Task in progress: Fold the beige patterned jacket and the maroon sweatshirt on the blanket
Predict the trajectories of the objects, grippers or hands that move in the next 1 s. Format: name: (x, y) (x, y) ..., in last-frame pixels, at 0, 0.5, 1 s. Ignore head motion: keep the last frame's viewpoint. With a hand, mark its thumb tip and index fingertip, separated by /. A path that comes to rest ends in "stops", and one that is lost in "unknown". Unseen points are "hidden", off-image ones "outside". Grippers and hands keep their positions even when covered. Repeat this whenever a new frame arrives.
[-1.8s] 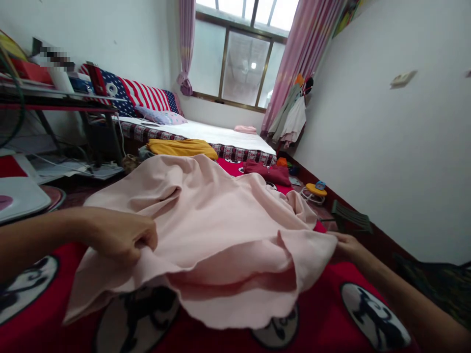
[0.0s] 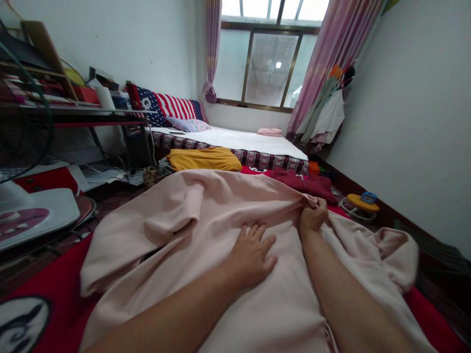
pale pink-beige jacket: (243, 260) (248, 268) (242, 258)
left hand: (278, 260)/(277, 238) (245, 189)/(242, 172) (232, 169)/(233, 166)
right hand: (306, 199)/(309, 199) (313, 200)/(316, 198) (298, 197)/(305, 189)

